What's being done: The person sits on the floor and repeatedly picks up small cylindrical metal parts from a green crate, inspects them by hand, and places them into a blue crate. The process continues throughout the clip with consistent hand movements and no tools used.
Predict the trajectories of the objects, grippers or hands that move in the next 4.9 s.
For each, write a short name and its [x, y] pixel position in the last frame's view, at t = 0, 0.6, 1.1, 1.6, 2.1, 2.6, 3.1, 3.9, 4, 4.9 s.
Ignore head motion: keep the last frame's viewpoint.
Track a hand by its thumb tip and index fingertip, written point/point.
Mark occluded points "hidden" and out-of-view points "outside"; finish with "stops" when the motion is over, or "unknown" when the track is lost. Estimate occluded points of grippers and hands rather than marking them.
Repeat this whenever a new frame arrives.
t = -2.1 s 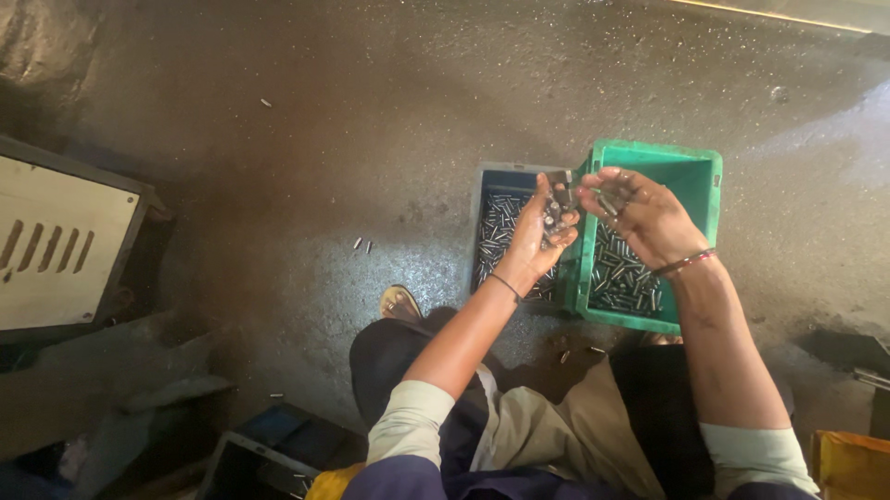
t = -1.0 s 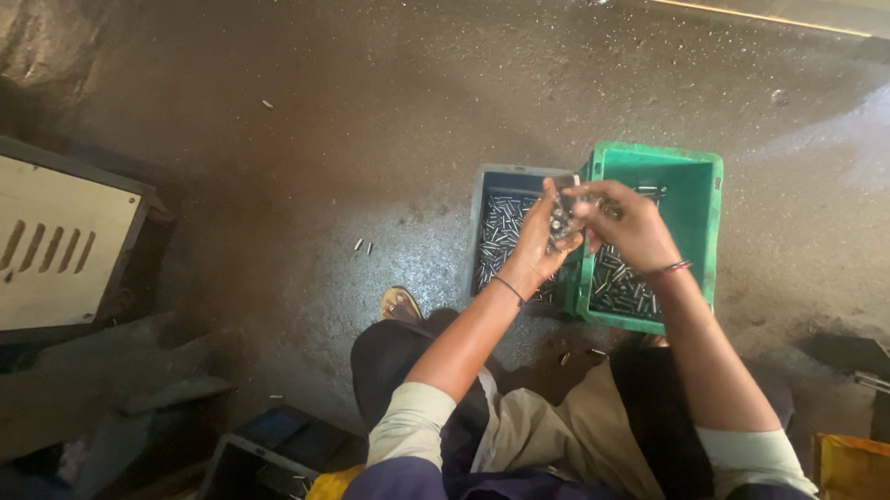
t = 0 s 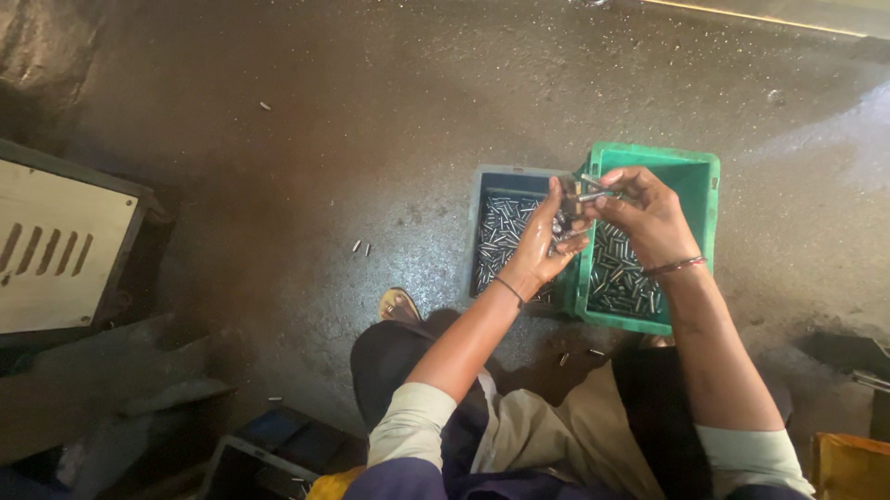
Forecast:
small metal gauge block: [570, 189] [564, 190] [571, 190] [537, 178] [544, 179] [569, 189] [552, 180] [563, 186] [563, 186] [541, 181]
handful of steel pins: [562, 229] [558, 226] [560, 226] [539, 211] [546, 218] [560, 225] [550, 218] [556, 222] [555, 222] [545, 216]
left hand: [552, 181]/[582, 198] [545, 176]/[570, 198] [552, 180]/[580, 196] [515, 172]/[540, 185] [520, 172]/[547, 189] [550, 176]/[578, 191] [525, 175]/[552, 188] [542, 174]/[574, 191] [543, 174]/[573, 190] [521, 172]/[545, 189]
right hand: [602, 200]/[605, 182] [603, 194]/[600, 186] [592, 197]/[581, 193] [560, 214]/[578, 196] [572, 212]/[580, 201] [587, 193]/[582, 186] [564, 215]/[565, 204] [585, 198]/[577, 186] [584, 199]/[577, 187] [609, 191]/[586, 207]

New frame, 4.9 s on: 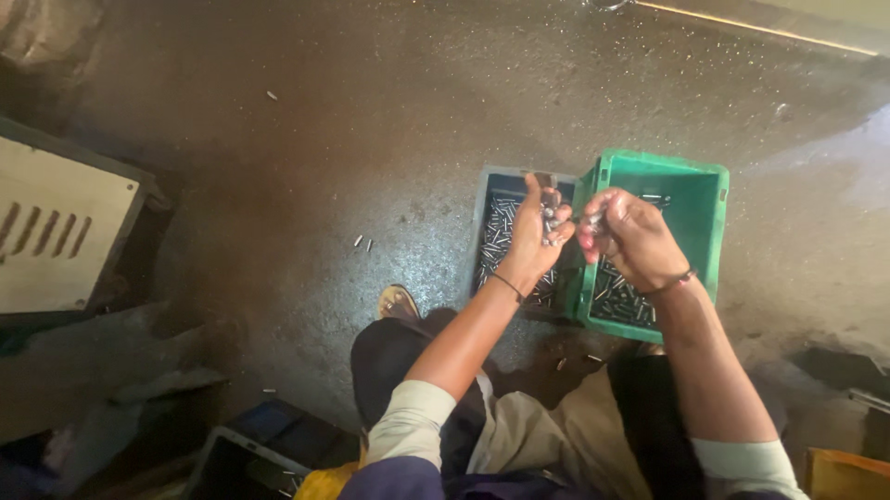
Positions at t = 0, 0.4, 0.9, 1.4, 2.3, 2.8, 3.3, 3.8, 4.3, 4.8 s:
small metal gauge block: [547, 185] [557, 189] [565, 193] [569, 195] [561, 191] [554, 187] [544, 186] [548, 188] [543, 184] [565, 196]
left hand: [526, 175]/[550, 193] [534, 181]/[560, 199] [544, 185]/[568, 202] [547, 183]/[576, 200] [542, 181]/[563, 201] [537, 182]/[565, 199] [523, 175]/[557, 189] [528, 180]/[561, 195] [535, 182]/[553, 196] [550, 184]/[584, 195]
right hand: [615, 197]/[591, 212] [564, 226]/[586, 218] [587, 204]/[579, 197] [585, 204]/[579, 200] [588, 206]/[582, 204] [588, 199]/[580, 208] [554, 230]/[565, 215] [557, 243]/[556, 227] [564, 241]/[557, 217] [585, 203]/[583, 198]

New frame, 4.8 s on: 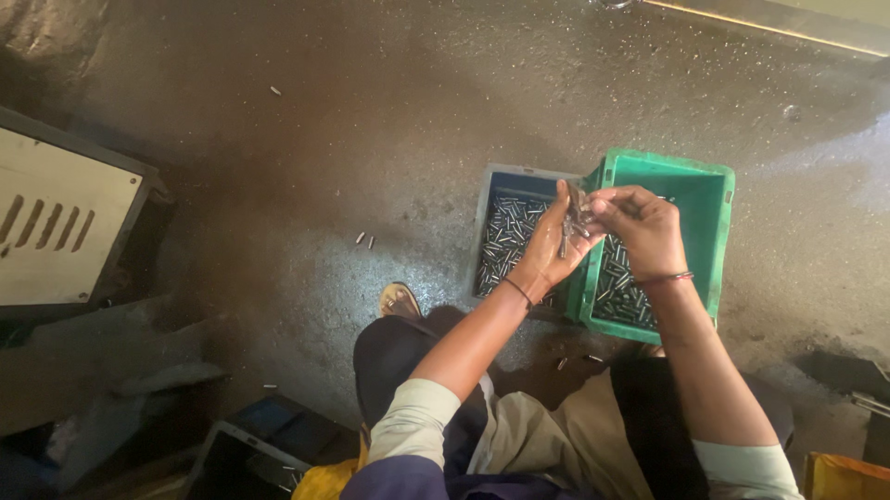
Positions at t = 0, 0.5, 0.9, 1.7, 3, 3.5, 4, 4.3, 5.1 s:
small metal gauge block: [576, 196] [575, 196] [576, 197] [577, 200] [564, 210] [563, 204] [570, 202] [572, 201] [559, 194]
left hand: [561, 183]/[595, 195] [557, 186]/[588, 193] [560, 186]/[588, 194] [563, 185]/[586, 197] [547, 199]/[570, 211] [547, 190]/[569, 203] [554, 190]/[575, 206] [557, 190]/[583, 206] [535, 182]/[558, 201]
right hand: [596, 203]/[594, 198] [597, 208]/[597, 194] [592, 206]/[602, 193] [598, 207]/[603, 198] [584, 221]/[588, 197] [582, 223]/[579, 205] [583, 220]/[587, 206] [588, 219]/[585, 208] [549, 253]/[550, 255]

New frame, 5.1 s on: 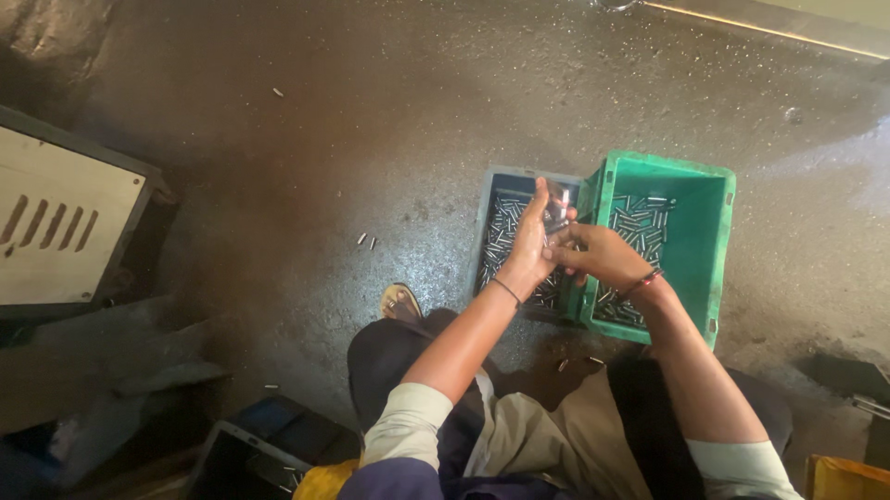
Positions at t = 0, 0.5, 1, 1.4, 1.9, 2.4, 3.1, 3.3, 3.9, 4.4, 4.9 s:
handful of steel pins: [555, 225] [561, 226] [567, 228] [550, 214] [552, 219] [558, 226] [561, 224] [557, 219] [558, 206] [569, 225] [565, 218]
left hand: [534, 184]/[557, 203] [544, 182]/[567, 211] [553, 184]/[588, 205] [515, 179]/[548, 201] [523, 182]/[551, 209] [538, 184]/[558, 200] [546, 185]/[565, 208] [536, 178]/[551, 197] [534, 186]/[556, 194] [546, 184]/[573, 200] [535, 180]/[568, 196]
right hand: [548, 254]/[549, 256] [586, 223]/[578, 209] [582, 218]/[576, 205] [563, 227]/[569, 225] [587, 201]/[583, 211] [579, 211]/[573, 204] [580, 206]/[573, 214] [587, 206]/[571, 218] [552, 232]/[555, 215] [583, 210]/[577, 201] [585, 212]/[591, 206]

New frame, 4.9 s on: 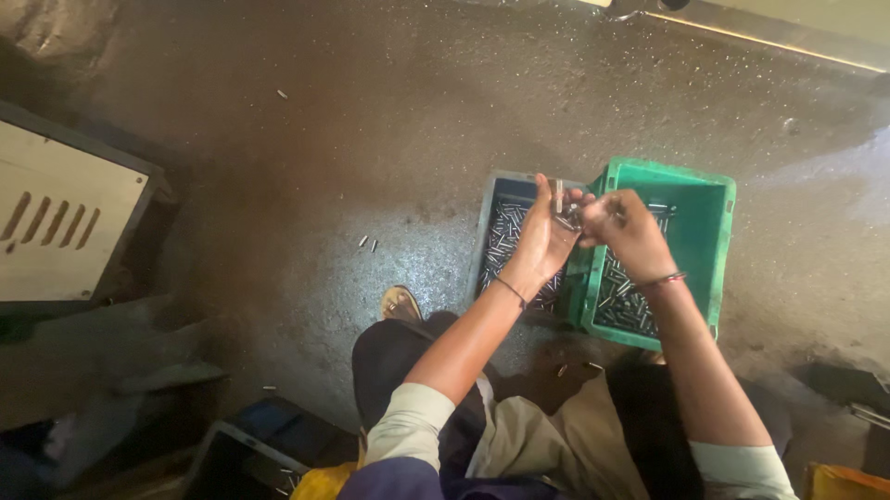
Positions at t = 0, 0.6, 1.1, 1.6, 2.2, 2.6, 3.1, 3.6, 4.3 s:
small metal gauge block: [556, 192] [570, 198] [561, 190] [555, 191] [576, 197] [561, 192] [569, 194] [568, 199] [569, 203]
left hand: [538, 180]/[571, 197] [551, 183]/[579, 200] [543, 179]/[588, 185] [538, 177]/[584, 183] [558, 180]/[601, 197] [540, 179]/[588, 183] [549, 176]/[596, 180] [542, 184]/[581, 192] [546, 183]/[576, 197]
right hand: [587, 212]/[593, 207] [590, 210]/[582, 199] [596, 216]/[599, 203] [600, 208]/[600, 197] [594, 204]/[582, 202] [565, 228]/[584, 209] [593, 219]/[595, 203] [593, 210]/[584, 199] [588, 217]/[589, 198]

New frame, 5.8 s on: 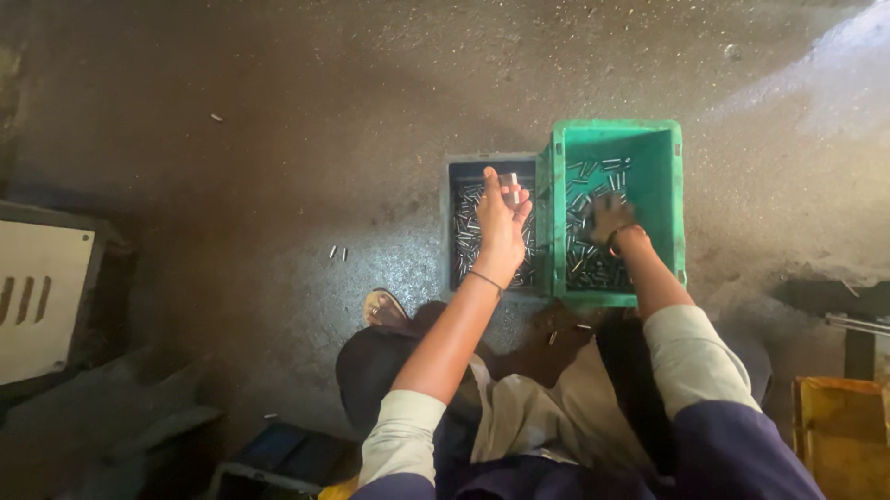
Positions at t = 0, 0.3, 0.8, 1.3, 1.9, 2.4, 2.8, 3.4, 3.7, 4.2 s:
handful of steel pins: hidden hidden hidden [587, 252] [620, 200] [616, 212] [606, 198] [528, 212] [531, 221] [533, 226]
left hand: [488, 174]/[509, 186] [487, 175]/[506, 189] [491, 179]/[508, 192] [496, 179]/[514, 192] [495, 177]/[511, 192] [496, 179]/[515, 192] [505, 185]/[524, 180] [507, 183]/[529, 179] [503, 182]/[532, 189] [500, 178]/[537, 191]
right hand: [571, 233]/[591, 197] [568, 268]/[579, 237] [565, 275]/[572, 243] [571, 239]/[575, 230] [641, 180]/[633, 178] [648, 197]/[626, 183] [647, 172]/[624, 171] [594, 177]/[560, 187] [578, 170]/[564, 161] [554, 195]/[542, 189]

